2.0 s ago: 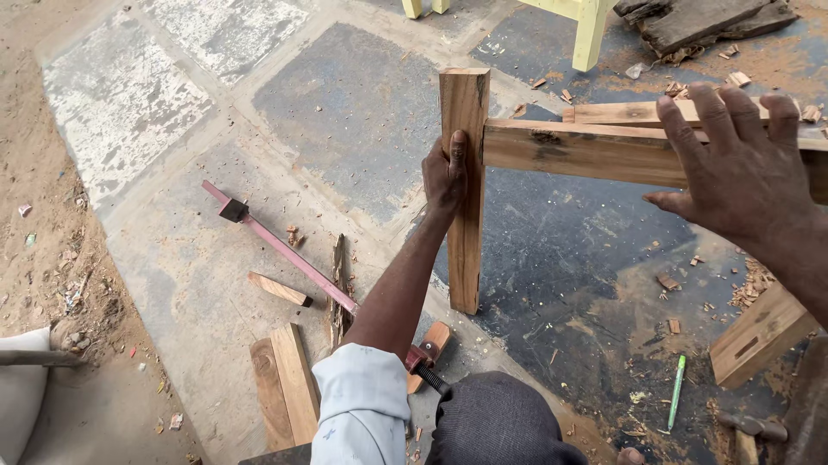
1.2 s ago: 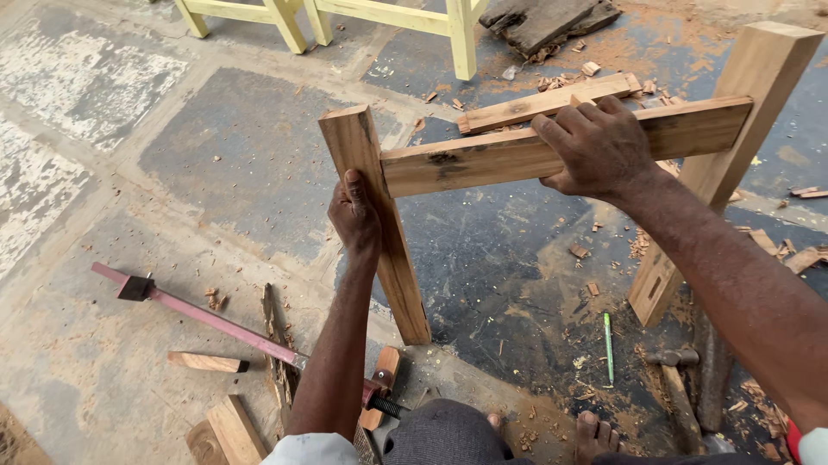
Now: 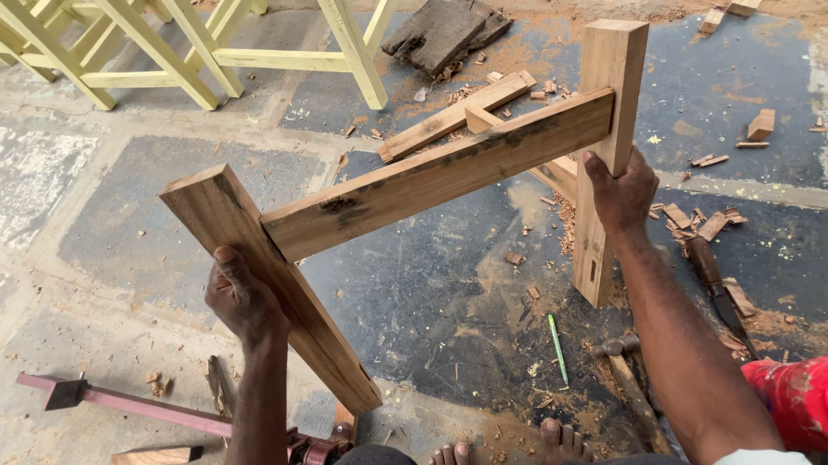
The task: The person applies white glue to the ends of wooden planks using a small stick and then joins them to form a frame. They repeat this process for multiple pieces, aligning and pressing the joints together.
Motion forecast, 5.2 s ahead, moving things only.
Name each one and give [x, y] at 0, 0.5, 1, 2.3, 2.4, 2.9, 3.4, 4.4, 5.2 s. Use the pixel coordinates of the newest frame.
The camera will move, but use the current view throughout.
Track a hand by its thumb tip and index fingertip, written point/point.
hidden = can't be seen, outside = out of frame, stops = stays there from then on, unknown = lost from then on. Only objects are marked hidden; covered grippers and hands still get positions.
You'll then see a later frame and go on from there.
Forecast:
wooden plank with tenon ends: [446, 172] [466, 150] [520, 93] [541, 157] [541, 157] [490, 144] [470, 146] [511, 142] [457, 155]
wooden leg with mortises: [285, 294] [164, 333] [304, 327] [380, 271] [379, 272] [316, 304] stops
mortised wooden leg with attached cross rail: [603, 168] [622, 164] [564, 244] [499, 263] [499, 265] [499, 265] [464, 270] [450, 288] [453, 284]
left hand: [222, 256]/[255, 268] outside/[60, 274] [284, 218]/[292, 254] [411, 209]/[391, 222] [415, 210]/[394, 212] [539, 171]/[534, 147] [501, 161]/[498, 146] [507, 153]/[495, 113] [462, 156]/[467, 129]
right hand: [585, 154]/[600, 150] [605, 146]/[613, 140] [571, 201]/[574, 197] [514, 267]/[534, 278] [528, 289]/[542, 297] [496, 272]/[521, 245] [499, 276]/[510, 257] [448, 268]/[459, 240] [520, 317]/[525, 307]

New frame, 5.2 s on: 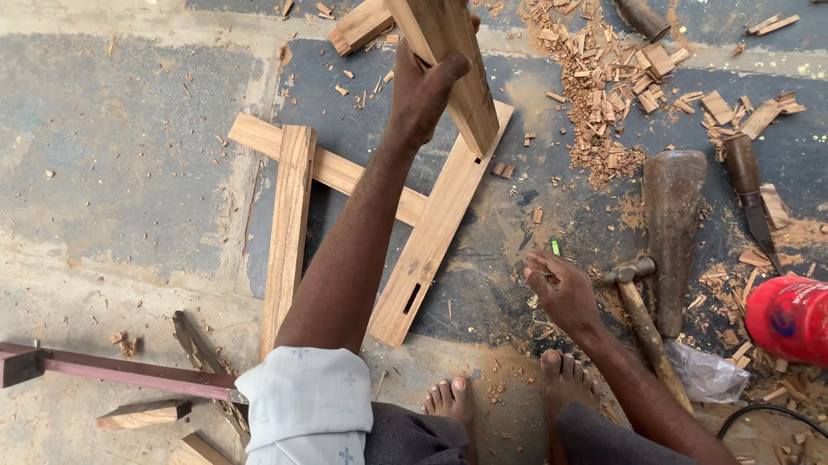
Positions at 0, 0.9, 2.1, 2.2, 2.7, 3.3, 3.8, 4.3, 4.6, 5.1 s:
wooden plank with tenon ends: [446, 58] [414, 103] [423, 130] [424, 131] [426, 127] [428, 123] [423, 122] [395, 138] stops
small wooden glue stick: hidden outside [814, 295] [791, 252] [749, 213] [774, 190] [750, 200] outside outside outside
left hand: [460, 70]/[466, 23] [431, 69]/[414, 27] [379, 84]/[398, 78] [372, 86]/[390, 79] [371, 91]/[386, 85] [373, 91]/[387, 84] [375, 92]/[385, 89] [340, 106]/[376, 96] [330, 113]/[373, 98] [337, 111]/[376, 92]
right hand: [528, 270]/[531, 255] outside outside outside [771, 285]/[783, 256] [762, 261]/[789, 232] [749, 270]/[771, 249] outside outside outside

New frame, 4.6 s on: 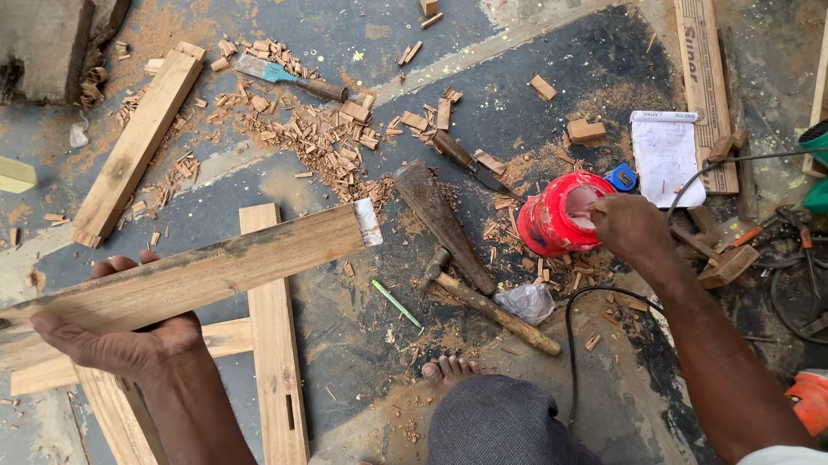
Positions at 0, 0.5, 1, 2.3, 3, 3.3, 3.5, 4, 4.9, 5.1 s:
wooden plank with tenon ends: [175, 284] [174, 279] [182, 284] [199, 276] [203, 274] [206, 275] [212, 268] [219, 266] [211, 265] [209, 264]
small wooden glue stick: [585, 214] [651, 239] hidden hidden [652, 198] [650, 224] [635, 213] [658, 238] [418, 206] [421, 197]
left hand: [34, 333]/[85, 286] [39, 327]/[88, 278] [42, 331]/[85, 290] [64, 322]/[109, 272] [75, 315]/[117, 266] [76, 315]/[116, 268] [85, 307]/[132, 261] [99, 292]/[146, 254] [115, 305]/[144, 271] [113, 307]/[149, 264]
right hand: [592, 210]/[600, 220] [684, 251]/[679, 248] [584, 194]/[583, 191] [582, 202]/[591, 205] [691, 195]/[696, 196] [699, 249]/[690, 235] [687, 235]/[675, 227] [706, 263]/[708, 264] [443, 253]/[446, 234] [440, 246]/[443, 226]

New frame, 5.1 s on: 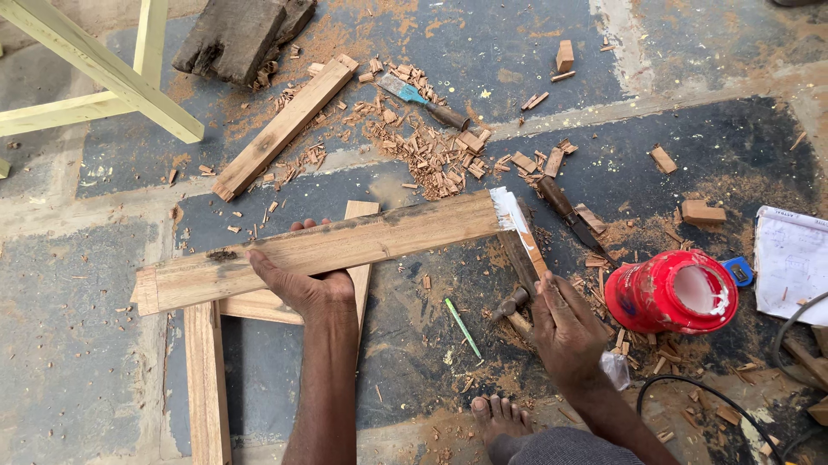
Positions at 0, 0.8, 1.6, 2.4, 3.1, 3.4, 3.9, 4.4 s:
wooden plank with tenon ends: [323, 249] [305, 249] [291, 320] [311, 305] [330, 291] [316, 286] [335, 279] [321, 281]
small wooden glue stick: [529, 242] [572, 242] [494, 281] [394, 265] [541, 224] [760, 325] [768, 327] [560, 280]
left hand: [247, 262]/[279, 235] [228, 268]/[255, 236] [239, 312]/[247, 308] [266, 312]/[285, 290] [352, 278]/[333, 261] [355, 285]/[320, 259] [367, 279]/[329, 254] [361, 281]/[324, 254]
right hand: [536, 293]/[545, 274] [589, 276]/[590, 261] [525, 322]/[528, 296] [427, 302]/[418, 282] [575, 264]/[576, 250] [784, 340]/[791, 340] outside [611, 308]/[605, 295]

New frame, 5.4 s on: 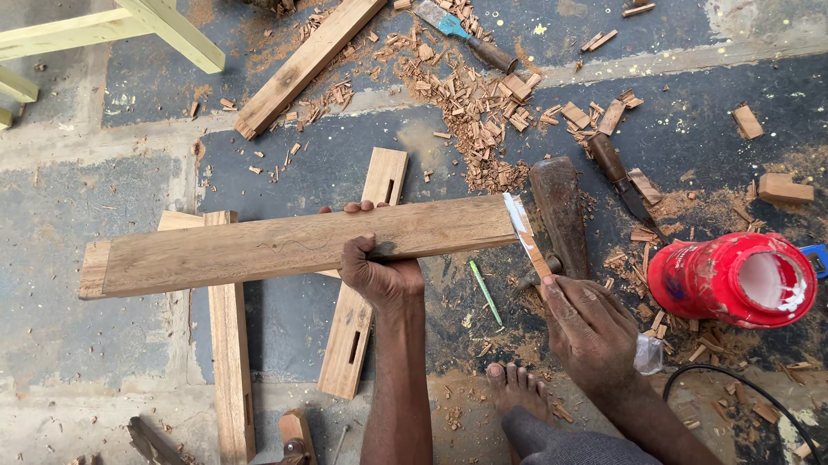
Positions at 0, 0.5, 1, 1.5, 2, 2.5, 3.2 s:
wooden plank with tenon ends: [304, 245] [296, 247] [288, 249] [284, 250] [293, 264] [340, 258] [313, 252]
small wooden glue stick: [529, 243] [535, 227] [546, 242] [521, 225] [519, 247] [538, 231] [575, 229]
left hand: [371, 241]/[323, 210] [367, 242]/[318, 212] [366, 241]/[312, 212] [368, 244]/[314, 213] [340, 229]/[322, 237] [339, 230]/[348, 238] [323, 247]/[317, 224]
right hand: [549, 304]/[551, 286] [542, 286]/[546, 266] [551, 307]/[557, 292] [534, 277]/[540, 262] [540, 303]/[545, 291] [539, 294]/[543, 281] [612, 277]/[617, 261]

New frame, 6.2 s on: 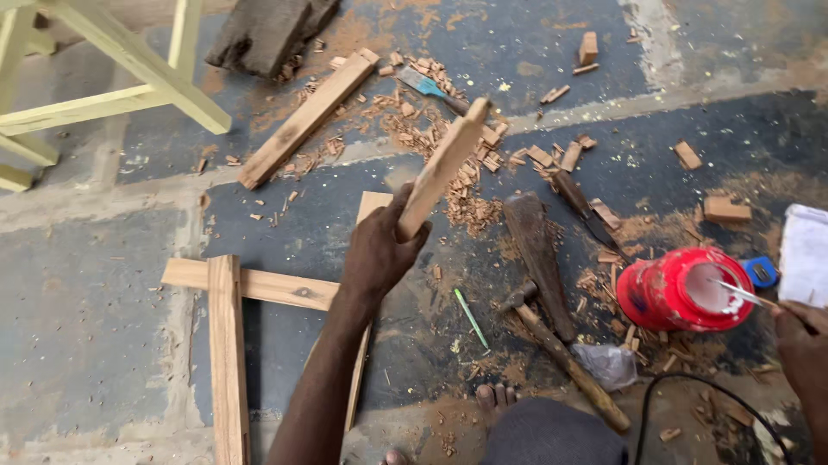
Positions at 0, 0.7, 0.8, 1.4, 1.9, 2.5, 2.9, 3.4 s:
wooden plank with tenon ends: [433, 181] [387, 315] [383, 324] [366, 342] [354, 344] [354, 339] [354, 341] [325, 311]
small wooden glue stick: [756, 298] [782, 346] [792, 355] [496, 256] [471, 259] [479, 265] [476, 262] [492, 234]
left hand: [424, 232]/[403, 185] [410, 291]/[401, 299] [417, 294]/[397, 301] [400, 313]/[382, 327] [395, 311]/[382, 323] [393, 306]/[381, 318] [392, 307]/[380, 321] [368, 303]/[359, 289]
right hand: [772, 317]/[781, 318] outside [811, 378]/[802, 375] [534, 283]/[531, 267] [501, 288]/[501, 276] [507, 297]/[508, 286] [504, 293]/[505, 282] [531, 264]/[530, 246]

